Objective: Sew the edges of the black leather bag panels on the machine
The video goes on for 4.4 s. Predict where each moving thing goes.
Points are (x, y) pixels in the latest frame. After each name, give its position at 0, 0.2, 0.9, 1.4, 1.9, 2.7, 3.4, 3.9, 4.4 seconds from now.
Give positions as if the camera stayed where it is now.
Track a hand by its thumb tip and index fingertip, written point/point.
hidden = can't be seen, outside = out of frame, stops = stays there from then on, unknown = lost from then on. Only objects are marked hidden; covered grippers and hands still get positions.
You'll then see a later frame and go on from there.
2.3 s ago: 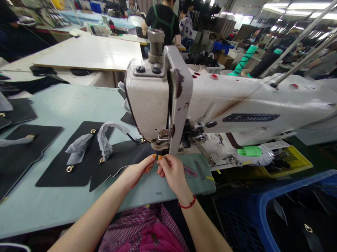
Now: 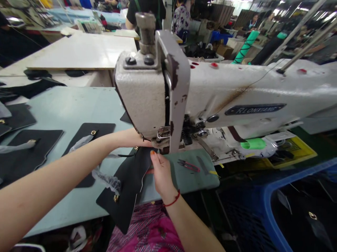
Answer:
black leather bag panel with plastic-wrapped handle: (129, 182) (135, 191) (159, 183) (158, 199) (154, 202) (153, 194) (151, 181) (149, 173) (148, 169)
right hand: (152, 152)/(150, 164) (154, 154)/(159, 167) (162, 173)/(171, 179) (163, 186)/(161, 188) (164, 187)/(168, 202) (163, 178)/(167, 192) (159, 160)/(165, 173) (158, 152)/(164, 165) (160, 150)/(167, 164)

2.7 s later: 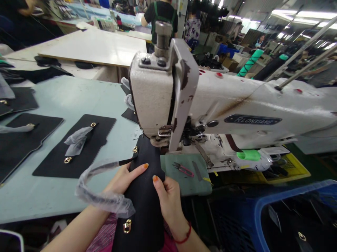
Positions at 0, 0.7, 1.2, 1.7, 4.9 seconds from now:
black leather bag panel with plastic-wrapped handle: (144, 193) (144, 179) (143, 171) (143, 167) hidden
left hand: (149, 165)/(147, 164) (149, 149)/(148, 147) (148, 141)/(147, 139) (149, 140)/(148, 135) unknown
right hand: (156, 177)/(159, 193) (155, 160)/(159, 173) (155, 152)/(160, 165) (157, 149)/(162, 164) (188, 163)/(179, 167)

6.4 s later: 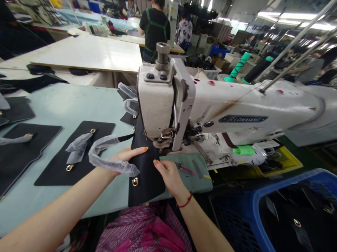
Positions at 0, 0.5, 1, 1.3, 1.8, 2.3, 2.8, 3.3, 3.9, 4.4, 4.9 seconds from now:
black leather bag panel with plastic-wrapped handle: (146, 161) (144, 160) (144, 158) (144, 157) (150, 157) (151, 159) (151, 158) (151, 157) (151, 157) (147, 156) (141, 154)
right hand: (155, 160)/(158, 172) (155, 160)/(162, 172) (154, 156)/(162, 168) (155, 156)/(160, 167) (163, 152)/(163, 160) (165, 149)/(167, 154) (167, 149)/(169, 155) (167, 148)/(169, 154) (165, 151)/(165, 159) (162, 153)/(160, 162) (159, 165)/(153, 167)

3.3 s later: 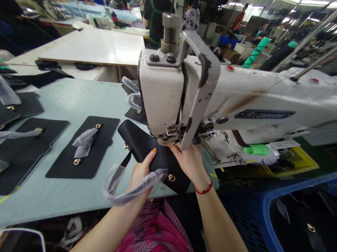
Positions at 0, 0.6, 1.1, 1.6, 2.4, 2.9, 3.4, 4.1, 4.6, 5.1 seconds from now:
black leather bag panel with plastic-wrapped handle: (155, 154) (155, 154) (152, 153) (146, 151) (148, 152) (148, 153) (146, 150) (138, 142) (136, 146) (134, 150)
right hand: (172, 146)/(174, 151) (170, 148)/(170, 156) (167, 150)/(165, 160) (163, 164)/(157, 164) (168, 172)/(163, 180) (165, 167)/(164, 179) (165, 157)/(162, 166) (162, 166)/(157, 173) (160, 174)/(156, 179) (160, 174)/(156, 181)

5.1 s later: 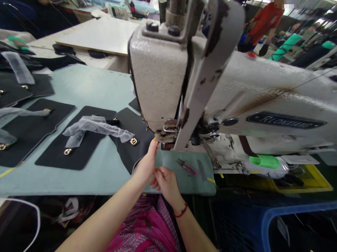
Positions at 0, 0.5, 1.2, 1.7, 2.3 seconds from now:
black leather bag panel with plastic-wrapped handle: (132, 142) (129, 146) (126, 144) (118, 150) (121, 153)
right hand: (156, 170)/(151, 176) (163, 164)/(157, 166) (154, 147)/(156, 160) (157, 148)/(159, 161) (157, 147)/(161, 161)

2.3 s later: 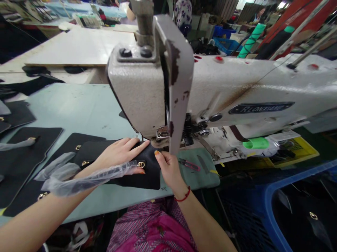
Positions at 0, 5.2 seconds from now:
black leather bag panel with plastic-wrapped handle: (121, 167) (117, 181)
left hand: (143, 171)/(148, 144) (154, 143)/(158, 150)
right hand: (156, 152)/(162, 165) (162, 163)/(157, 176)

